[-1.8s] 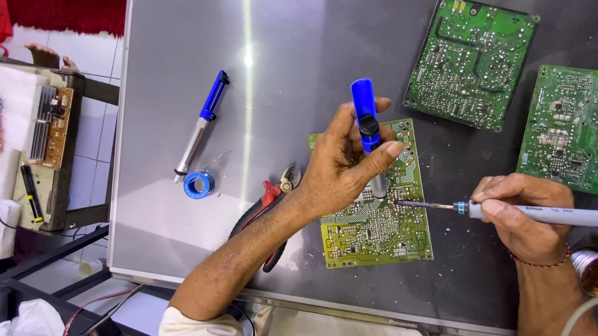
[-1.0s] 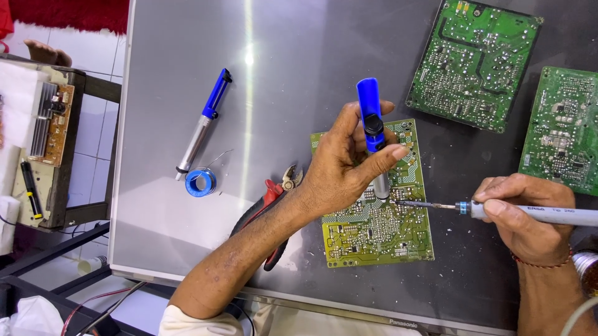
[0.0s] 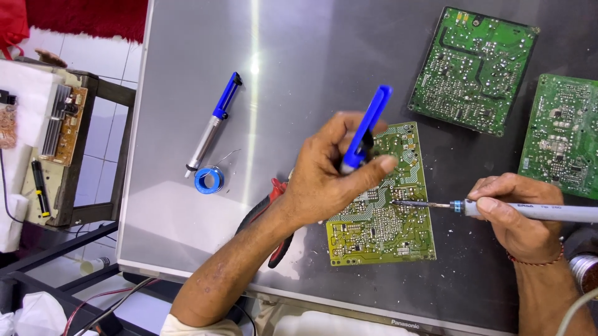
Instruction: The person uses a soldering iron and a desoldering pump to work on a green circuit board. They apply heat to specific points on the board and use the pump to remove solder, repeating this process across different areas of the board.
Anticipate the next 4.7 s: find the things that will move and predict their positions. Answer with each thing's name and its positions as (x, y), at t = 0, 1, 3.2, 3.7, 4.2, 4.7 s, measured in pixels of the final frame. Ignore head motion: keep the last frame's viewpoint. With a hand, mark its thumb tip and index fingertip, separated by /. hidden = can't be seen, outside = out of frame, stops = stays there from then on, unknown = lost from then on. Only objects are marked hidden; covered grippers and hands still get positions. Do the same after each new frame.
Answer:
blue and silver desoldering pump: (362, 140) (405, 290) (43, 161) (477, 148) (299, 102) (327, 159)
grey corded soldering iron: (493, 210) (526, 205) (553, 141) (584, 147) (546, 132) (547, 154)
left hand: (391, 165)/(383, 138) (415, 316)/(431, 266) (186, 225)/(169, 138) unknown
right hand: (483, 201)/(476, 193) (538, 198)/(523, 190) (573, 124)/(573, 126) outside/(566, 129) (542, 123)/(528, 114) outside/(562, 147)

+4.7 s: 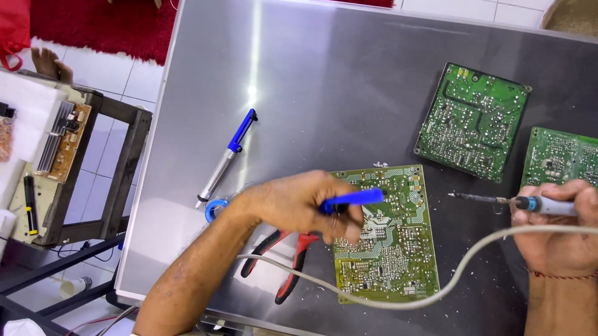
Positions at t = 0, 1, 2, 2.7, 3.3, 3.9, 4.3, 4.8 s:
blue and silver desoldering pump: (344, 203) (332, 145) (362, 155) (363, 160) stops
grey corded soldering iron: (542, 204) (502, 205) (500, 223) stops
left hand: (350, 240)/(356, 235) (353, 133)/(362, 134) (387, 155)/(375, 134) (385, 161)/(374, 138) (385, 160)/(378, 140) stops
right hand: (589, 193)/(555, 199) (500, 198)/(485, 187) (498, 218)/(488, 208) stops

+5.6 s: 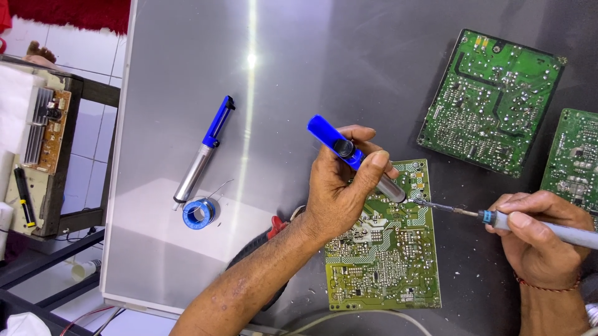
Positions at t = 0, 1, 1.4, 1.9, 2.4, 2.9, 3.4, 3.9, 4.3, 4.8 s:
left hand: (379, 159)/(373, 136) (383, 160)/(373, 138) (384, 162)/(375, 138) (386, 161)/(377, 137) stops
right hand: (515, 217)/(505, 207) (514, 217)/(502, 206) (514, 217)/(502, 206) (514, 216)/(502, 207) (513, 218)/(501, 207) (512, 216)/(500, 206) (503, 219)/(494, 206) (507, 219)/(497, 206) (516, 217)/(506, 204) (514, 216)/(505, 204)

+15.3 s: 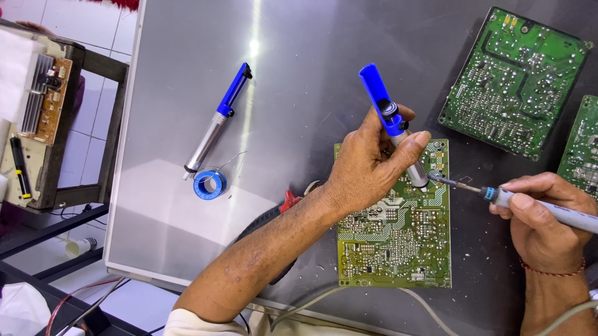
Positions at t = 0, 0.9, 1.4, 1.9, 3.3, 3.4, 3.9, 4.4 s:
blue and silver desoldering pump: (395, 125) (395, 125) (395, 125) (386, 116) (416, 110) (416, 111) (405, 98) (401, 90)
grey corded soldering iron: (517, 203) (511, 203) (513, 203) (518, 204) (528, 208) stops
left hand: (423, 139)/(411, 122) (423, 139)/(413, 121) (422, 138)/(411, 121) (416, 129)/(409, 110) (445, 125)/(437, 111) (445, 124)/(436, 113) (432, 111)/(432, 93) (421, 88)/(420, 112)
right hand: (518, 198)/(508, 185) (510, 199)/(504, 190) (510, 199)/(505, 179) (517, 200)/(508, 184) (535, 206)/(525, 197) stops

